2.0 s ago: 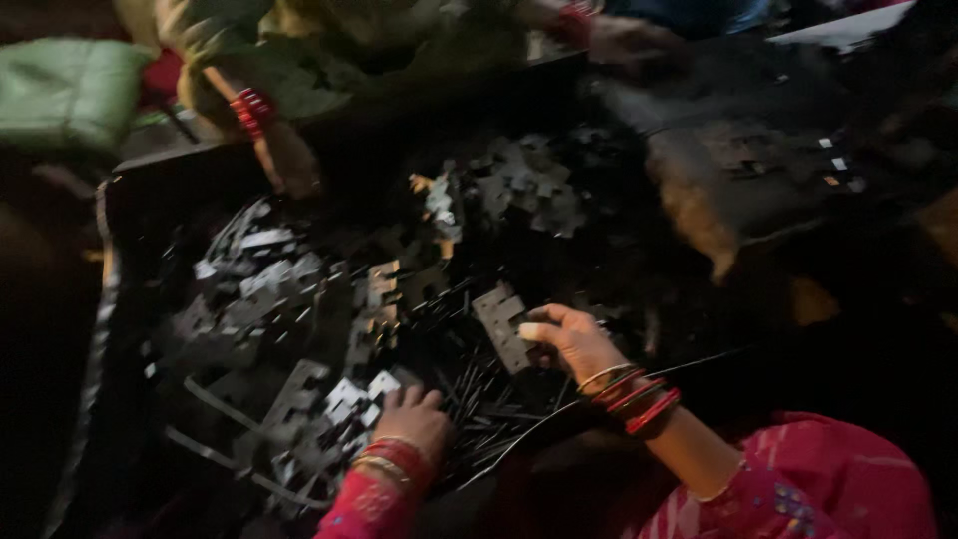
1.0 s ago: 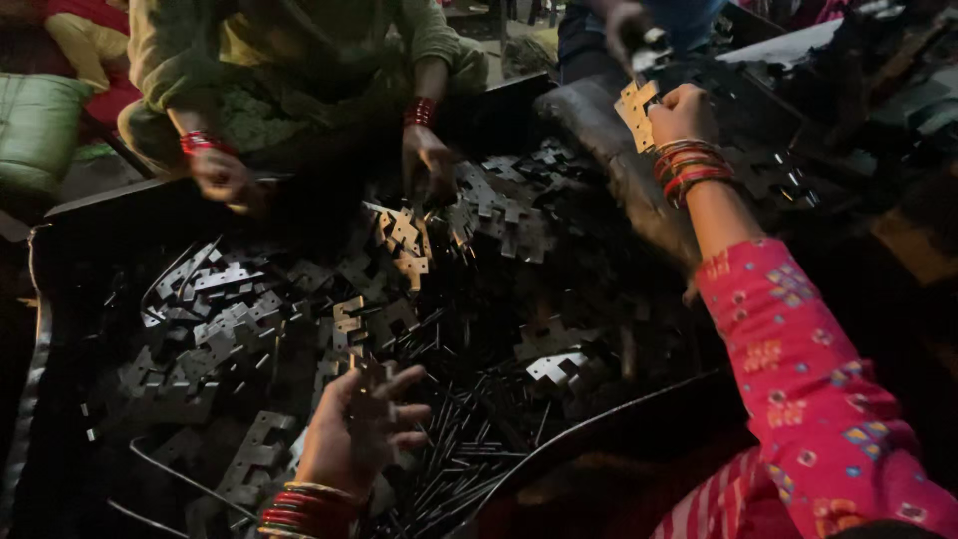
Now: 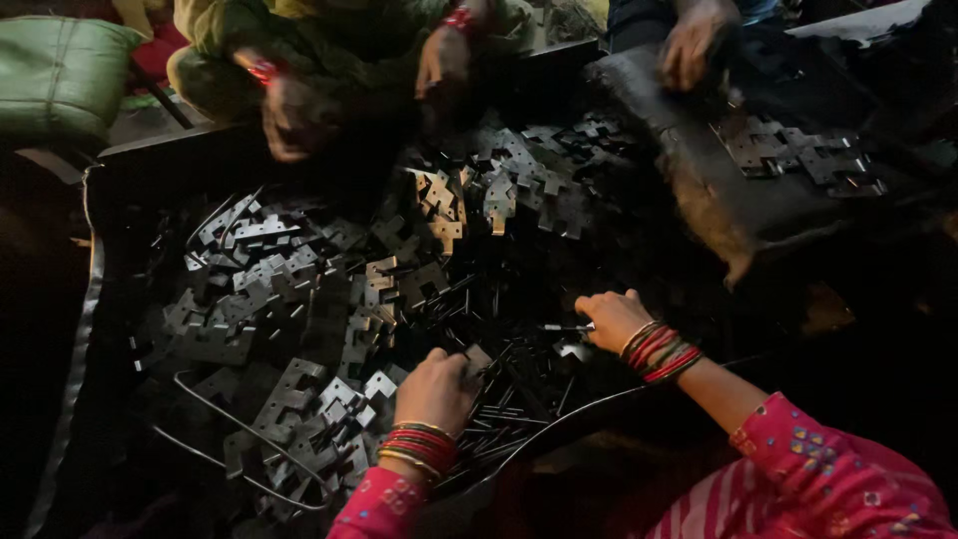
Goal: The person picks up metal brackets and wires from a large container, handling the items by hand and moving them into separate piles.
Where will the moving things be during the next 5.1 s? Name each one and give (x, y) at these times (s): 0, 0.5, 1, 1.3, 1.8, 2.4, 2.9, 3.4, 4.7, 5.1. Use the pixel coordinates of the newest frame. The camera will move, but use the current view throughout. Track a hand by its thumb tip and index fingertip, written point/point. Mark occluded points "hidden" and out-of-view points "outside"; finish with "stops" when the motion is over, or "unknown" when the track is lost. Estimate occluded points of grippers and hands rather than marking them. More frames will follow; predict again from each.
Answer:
notched metal hinge plate: (476, 362) (487, 384) (479, 380) (473, 377) (415, 351) (455, 359) (496, 353) (586, 238) hidden (772, 139)
tabbed metal hinge plate: (573, 347) (578, 340) (584, 332) (588, 331) (550, 331) (491, 370) (516, 346) (589, 242) hidden hidden
notched metal hinge plate: hidden hidden hidden hidden hidden hidden hidden hidden (438, 292) (461, 359)
left hand: (469, 383)/(458, 376) (463, 395)/(464, 389) (463, 405)/(460, 403) (474, 398)/(454, 383) (439, 330)/(458, 330) (459, 332)/(489, 328) (443, 393)/(424, 382) (419, 418)/(418, 407) (403, 316)/(416, 302) (453, 314)/(483, 340)
right hand: (589, 332)/(583, 316) (550, 355)/(556, 342) (583, 382)/(579, 361) (577, 376)/(578, 361) (562, 328)/(559, 320) (523, 368)/(514, 348) (534, 353)/(528, 341) (606, 252)/(605, 239) (742, 113)/(777, 94) (573, 343)/(602, 328)

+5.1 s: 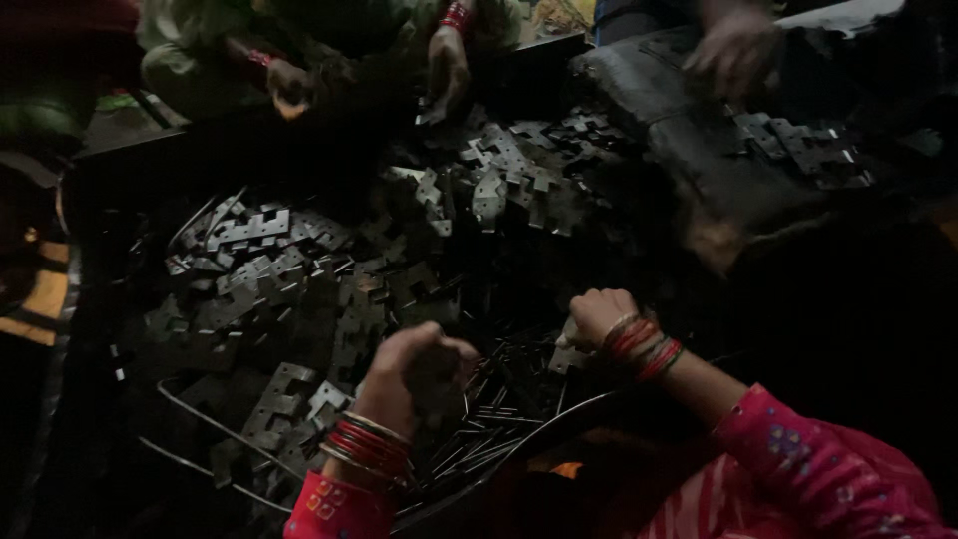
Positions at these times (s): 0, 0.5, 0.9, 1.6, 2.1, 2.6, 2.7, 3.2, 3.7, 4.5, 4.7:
notched metal hinge plate: (434, 374) (439, 354) (442, 343) (456, 385) (473, 358) (507, 324) (533, 275) (700, 109) (720, 120) stops
tabbed metal hinge plate: (569, 347) (547, 300) (549, 324) (475, 378) (489, 359) (518, 324) (541, 279) (712, 109) hidden hidden hidden
notched metal hinge plate: hidden hidden hidden hidden hidden hidden (447, 337) (394, 284) (475, 344) (465, 365) (415, 330)
left hand: (435, 318)/(467, 344) (459, 396)/(457, 395) (466, 358)/(462, 356) (425, 329)/(485, 345) (439, 317)/(476, 332) (432, 372)/(434, 348) (412, 337)/(418, 325) (378, 305)/(355, 273) (482, 335)/(488, 346) (449, 385)/(441, 374) (445, 334)/(438, 326)
right hand: (562, 342)/(590, 326) (543, 315)/(558, 315) (547, 304)/(545, 314) (476, 358)/(475, 323) (500, 364)/(493, 356) (521, 328)/(516, 321) (547, 294)/(544, 284) (723, 110)/(732, 107) (550, 291)/(564, 272) (533, 343)/(536, 337) (549, 341)/(542, 317)

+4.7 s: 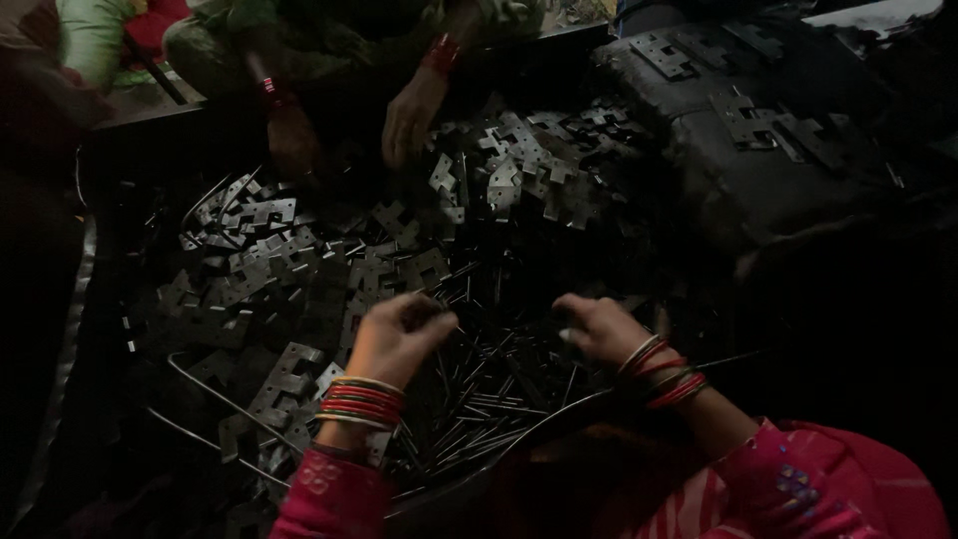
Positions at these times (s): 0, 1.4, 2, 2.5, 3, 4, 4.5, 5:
notched metal hinge plate: (427, 314) (505, 331) (539, 269) (805, 111) (804, 147) stops
notched metal hinge plate: hidden hidden (425, 301) (378, 323) (528, 391) (407, 305) (418, 312) (427, 323)
left hand: (455, 320)/(449, 313) (388, 359)/(375, 358) (406, 295)/(416, 279) (349, 268)/(386, 283) (529, 356)/(542, 390) (416, 319)/(398, 318) (439, 300)/(450, 316) (451, 323)/(454, 331)
right hand: (557, 332)/(552, 308) (529, 337)/(520, 326) (552, 287)/(551, 267) (806, 128)/(819, 120) (580, 279)/(587, 262) (568, 311)/(571, 297) (550, 314)/(547, 287) (552, 318)/(549, 292)

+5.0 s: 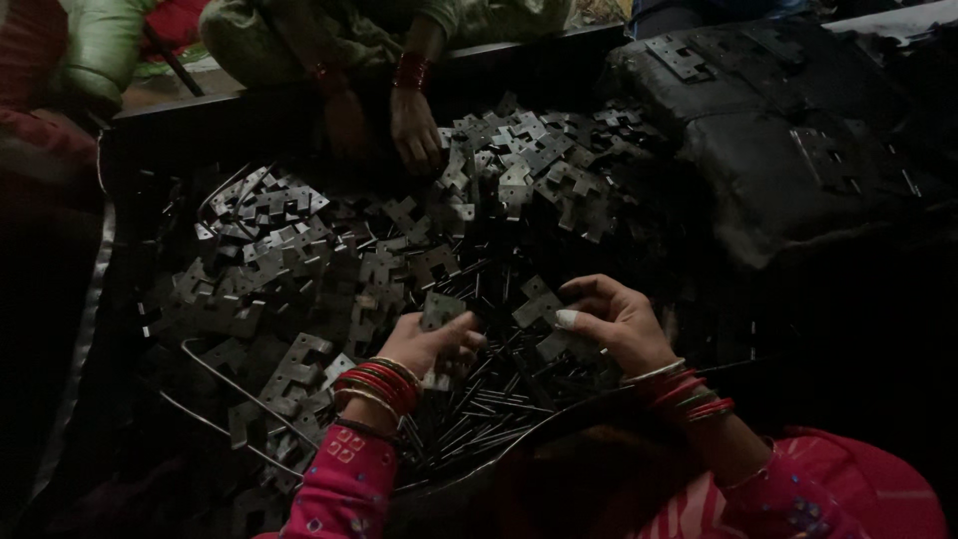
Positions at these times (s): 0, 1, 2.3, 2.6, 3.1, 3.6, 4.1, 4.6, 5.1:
notched metal hinge plate: (442, 322) (484, 352) (692, 133) (743, 118) (770, 116) stops
tabbed metal hinge plate: (543, 317) (499, 356) (698, 140) (754, 119) hidden hidden hidden hidden hidden
notched metal hinge plate: hidden hidden hidden hidden hidden (399, 278) (495, 348) (452, 301) (475, 337)
tabbed metal hinge plate: hidden hidden hidden hidden hidden (563, 278) (559, 319) (578, 310) (494, 325)
left hand: (464, 322)/(467, 330) (458, 314)/(503, 329) (418, 347)/(404, 351) (435, 341)/(408, 333) (463, 366)/(451, 342) (410, 295)/(412, 264) (474, 347)/(483, 335) (471, 305)/(478, 306) (445, 299)/(493, 311)
right hand: (566, 319)/(563, 293) (503, 372)/(505, 332) (701, 149)/(716, 137) (763, 122)/(783, 120) (601, 306)/(617, 287) (596, 278)/(600, 273) (580, 309)/(579, 306) (595, 314)/(595, 306) (502, 371)/(502, 342)

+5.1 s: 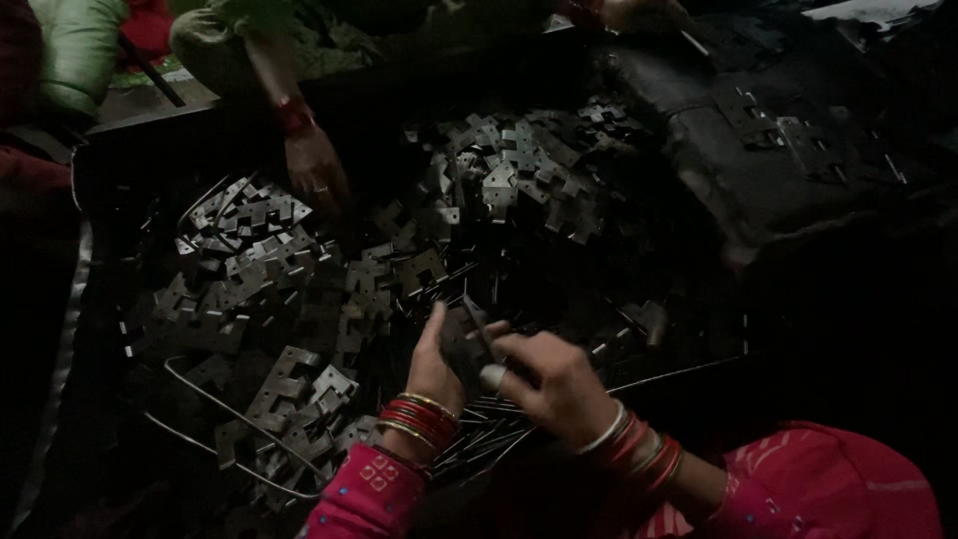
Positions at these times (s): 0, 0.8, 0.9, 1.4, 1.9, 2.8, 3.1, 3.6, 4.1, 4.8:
notched metal hinge plate: (464, 344) (517, 344) (516, 345) (508, 337) (525, 334) (782, 175) (765, 160) (767, 144) (783, 154) (783, 154)
tabbed metal hinge plate: (482, 332) (529, 339) (529, 340) (519, 337) (534, 333) (795, 173) (777, 159) hidden hidden hidden
notched metal hinge plate: hidden hidden hidden hidden (386, 375) (420, 327) (445, 330) (397, 310) (463, 349) (415, 334)
left hand: (433, 308)/(482, 318) (380, 363)/(365, 355) (365, 394)/(340, 377) (356, 355)/(353, 357) (367, 341)/(360, 328) (415, 335)/(404, 326) (435, 348)/(431, 343) (378, 299)/(377, 285) (451, 331)/(470, 336) (421, 349)/(395, 349)
right hand: (492, 379)/(491, 349) (540, 348)/(530, 337) (538, 350)/(530, 339) (523, 350)/(522, 344) (535, 343)/(531, 336) (807, 174)/(815, 170) (783, 156)/(797, 160) (785, 153)/(825, 142) (569, 298)/(595, 281) (558, 328)/(562, 314)

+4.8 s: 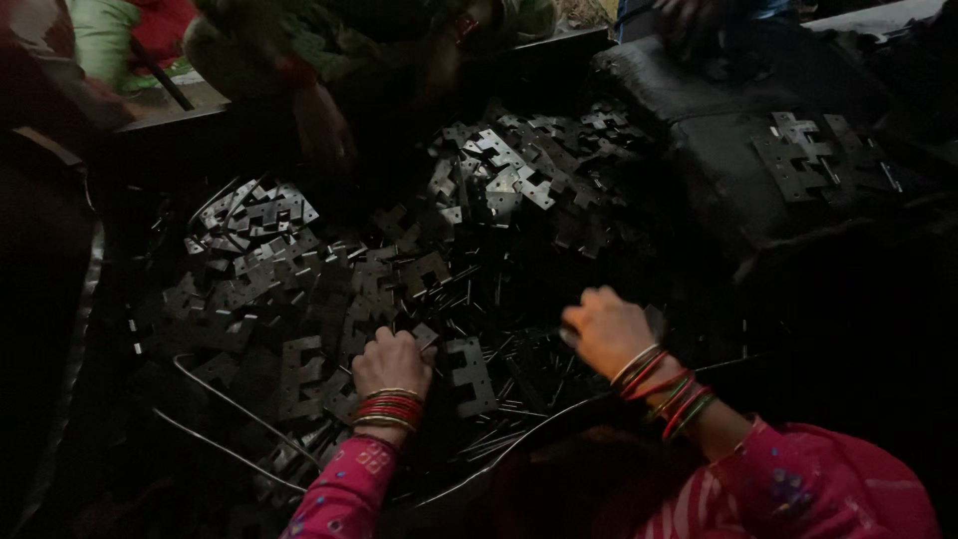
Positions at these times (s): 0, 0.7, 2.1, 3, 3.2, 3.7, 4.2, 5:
notched metal hinge plate: (422, 338) hidden (429, 334) (479, 352) (532, 306) (527, 311) (617, 239) hidden
tabbed metal hinge plate: hidden hidden (549, 328) (495, 355) (547, 306) (540, 312) (629, 244) hidden
notched metal hinge plate: (470, 376) (470, 376) (470, 376) (470, 376) (470, 376) (456, 352) (439, 324) (462, 335)
left hand: (427, 353)/(402, 352) (430, 324)/(397, 323) (454, 325)/(460, 315) (453, 317)/(488, 332) (470, 352)/(453, 336) (481, 394)/(498, 373) (422, 302)/(423, 297) (471, 328)/(463, 332)
right hand: (565, 335)/(570, 320) (562, 355)/(558, 315) (557, 302)/(549, 296) (507, 359)/(499, 351) (551, 311)/(544, 304) (548, 323)/(543, 312) (640, 244)/(639, 230) (722, 135)/(747, 115)

